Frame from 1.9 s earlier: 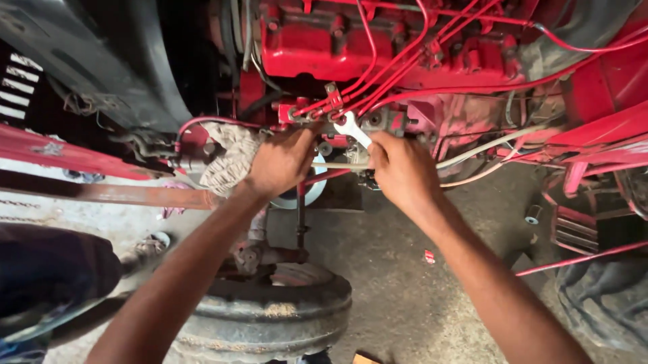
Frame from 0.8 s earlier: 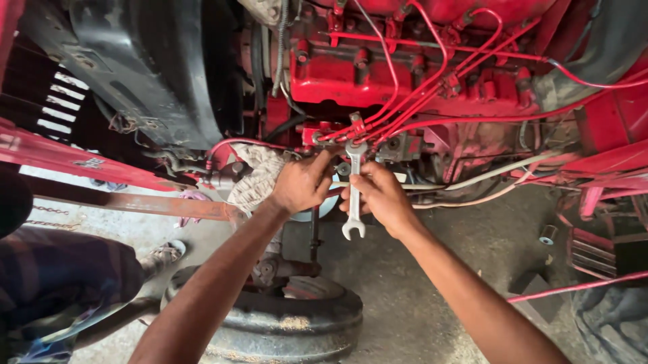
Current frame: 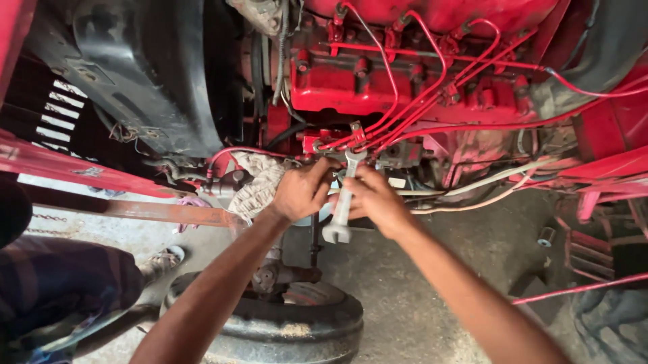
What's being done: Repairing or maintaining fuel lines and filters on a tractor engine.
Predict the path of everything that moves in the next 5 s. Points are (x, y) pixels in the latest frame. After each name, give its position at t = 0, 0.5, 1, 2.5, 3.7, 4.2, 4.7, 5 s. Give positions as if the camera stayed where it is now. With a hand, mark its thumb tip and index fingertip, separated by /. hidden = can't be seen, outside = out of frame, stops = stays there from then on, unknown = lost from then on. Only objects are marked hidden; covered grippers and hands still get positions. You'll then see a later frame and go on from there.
silver open-ended wrench: (345, 196) (391, 165) (381, 153) (397, 172) (379, 189) (391, 167) (383, 150) (380, 153)
left hand: (329, 179)/(337, 162) (329, 185)/(348, 153) (328, 185)/(347, 152) (333, 177)/(331, 158) (335, 179)/(335, 172) stops
right hand: (350, 182)/(345, 178) (389, 164)/(390, 163) (386, 155)/(392, 154) (397, 171)/(399, 174) (369, 173)/(367, 172) (393, 166)/(394, 166) (389, 150)/(392, 149) (377, 159)/(381, 156)

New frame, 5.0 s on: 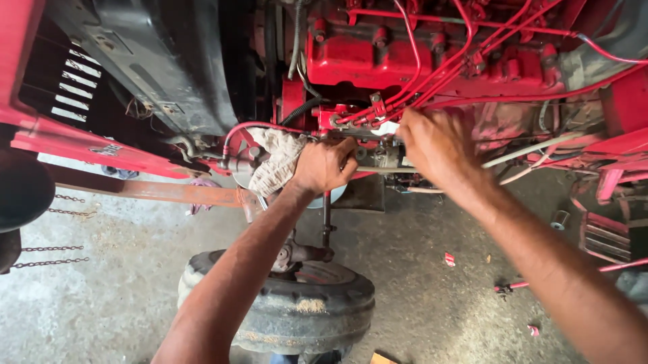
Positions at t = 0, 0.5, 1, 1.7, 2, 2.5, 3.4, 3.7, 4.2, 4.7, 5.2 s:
silver open-ended wrench: (398, 128) (370, 190) (350, 167) (352, 167) (353, 165) (357, 165) (355, 163) (357, 165) (357, 165) (367, 204) (411, 176)
left hand: (352, 158)/(351, 152) (357, 169)/(365, 143) (356, 167)/(359, 153) (355, 168)/(362, 151) (355, 168)/(361, 150) (357, 168)/(361, 150) (356, 167)/(358, 149) (357, 169)/(361, 151) (356, 170)/(356, 161) (362, 174)/(377, 151) (362, 169)/(371, 151)
right hand: (396, 135)/(400, 132) (368, 164)/(366, 165) (363, 132)/(365, 125) (365, 131)/(376, 124) (365, 132)/(378, 126) (368, 131)/(377, 126) (368, 131)/(377, 122) (355, 139)/(365, 113) (349, 130)/(355, 125) (375, 202)/(370, 201) (419, 194)/(416, 193)

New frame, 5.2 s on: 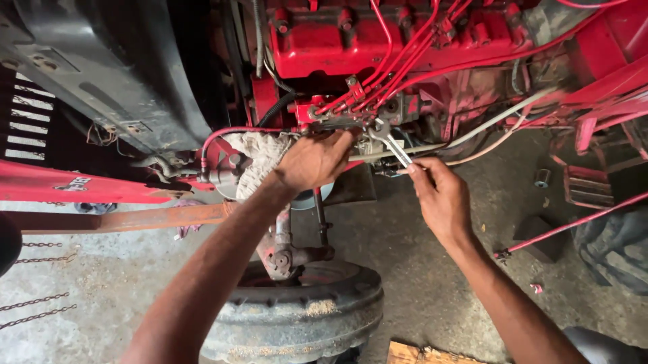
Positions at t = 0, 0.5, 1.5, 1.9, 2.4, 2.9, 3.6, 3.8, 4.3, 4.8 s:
silver open-ended wrench: (401, 154) (410, 117) (405, 128) (387, 153) (383, 146) (363, 156) (382, 113) (383, 116) (386, 115) (386, 122)
left hand: (349, 156)/(355, 135) (349, 150)/(350, 126) (350, 149)/(352, 125) (344, 151)/(349, 137) (337, 156)/(339, 142) (324, 149)/(322, 136) stops
right hand: (412, 170)/(408, 170) (425, 120)/(429, 113) (406, 142)/(413, 143) (387, 152)/(373, 160) (383, 144)/(372, 150) (362, 150)/(351, 159) (382, 118)/(393, 118) (380, 119)/(393, 123) (382, 118)/(392, 120) (386, 121)/(397, 138)

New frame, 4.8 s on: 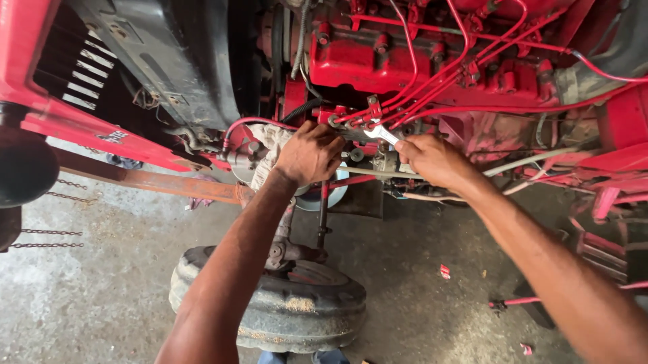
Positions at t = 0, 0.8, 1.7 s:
silver open-ended wrench: (399, 145) (385, 145) (372, 163)
right hand: (399, 143)/(407, 162) (390, 149)/(392, 153) (363, 150)/(370, 171)

